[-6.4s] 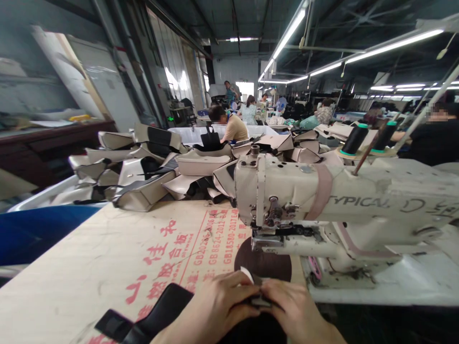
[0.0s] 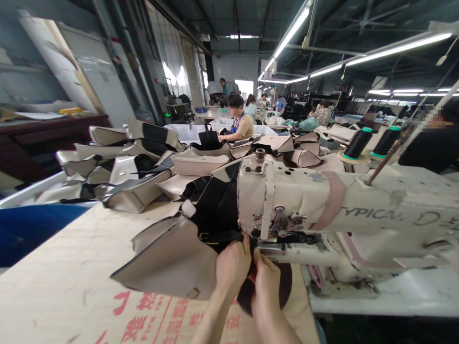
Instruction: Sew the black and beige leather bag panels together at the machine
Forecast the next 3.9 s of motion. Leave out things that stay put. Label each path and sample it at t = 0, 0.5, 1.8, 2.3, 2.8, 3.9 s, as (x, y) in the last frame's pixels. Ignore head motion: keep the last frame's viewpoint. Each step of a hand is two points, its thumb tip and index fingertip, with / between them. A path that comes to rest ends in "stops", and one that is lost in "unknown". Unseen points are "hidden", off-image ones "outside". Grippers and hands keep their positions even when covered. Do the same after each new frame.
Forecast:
black and beige leather bag: (190, 247) (191, 240) (190, 242) (191, 236) (195, 234) (201, 230)
right hand: (255, 247)/(247, 254) (402, 270)/(410, 256) (254, 248)/(254, 256) (257, 246)/(255, 265) (256, 246)/(256, 266) (407, 285)/(415, 260)

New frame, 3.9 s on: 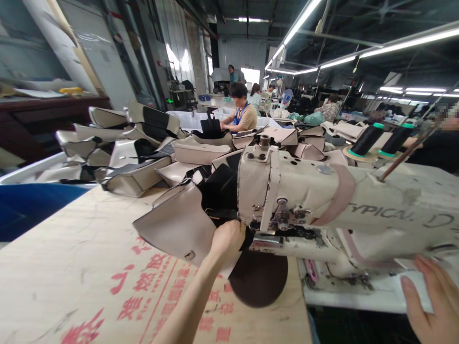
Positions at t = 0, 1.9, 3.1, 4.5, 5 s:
black and beige leather bag: (197, 218) (111, 291) (117, 328) outside outside
left hand: (240, 230)/(240, 235) (157, 297)/(182, 266) (212, 285)/(208, 270) unknown
right hand: (404, 286)/(415, 262) (271, 291)/(271, 261) (226, 269)/(230, 262) (149, 300)/(153, 276) (230, 339)/(209, 297)

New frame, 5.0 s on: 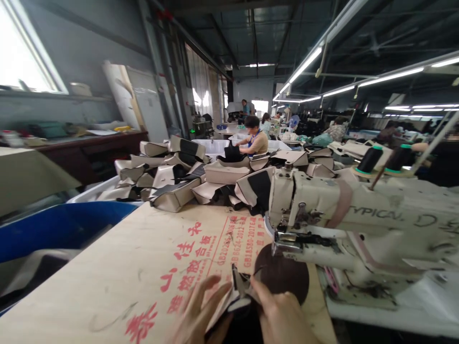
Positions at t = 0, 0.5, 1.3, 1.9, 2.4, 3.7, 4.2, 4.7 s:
black and beige leather bag: (237, 317) (282, 302) (287, 297) (290, 307) (284, 298) (254, 271) (250, 258) (234, 267)
left hand: (233, 303)/(237, 281) (270, 283)/(285, 278) (293, 265)/(280, 279) (275, 295)/(282, 274) (263, 287)/(282, 274) (267, 227)/(264, 232) unknown
right hand: (269, 308)/(251, 276) (302, 285)/(286, 275) (302, 281)/(299, 284) (305, 284)/(293, 280) (295, 276)/(287, 276) (279, 246)/(274, 257) (281, 239)/(275, 251) (280, 243)/(273, 247)

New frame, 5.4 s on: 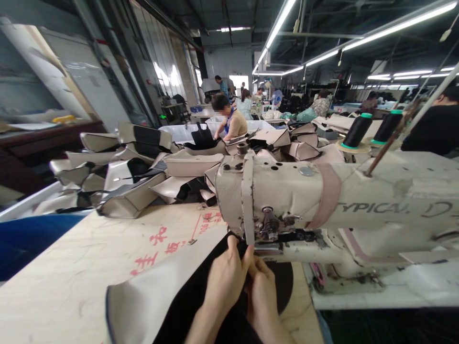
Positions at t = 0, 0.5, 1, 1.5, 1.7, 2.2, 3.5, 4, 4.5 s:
black and beige leather bag: (186, 296) (188, 289) (189, 295) (192, 301) (193, 300) (188, 299) (199, 299) (199, 301) (200, 304)
left hand: (249, 247)/(240, 243) (243, 243)/(240, 244) (244, 242)/(241, 242) (244, 241)/(240, 243) (235, 240)/(237, 244) (246, 243)/(240, 243) stops

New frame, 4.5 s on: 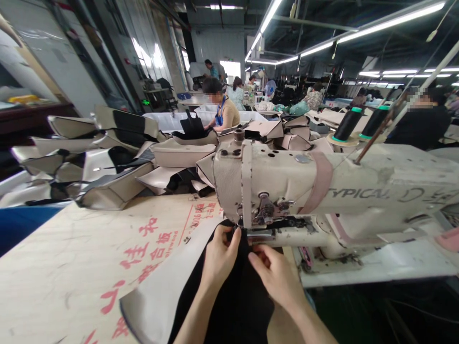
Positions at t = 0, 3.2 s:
black and beige leather bag: (194, 289) (175, 313)
left hand: (239, 230)/(233, 233) (170, 292)/(178, 282)
right hand: (258, 257)/(256, 258) (226, 258)/(238, 228)

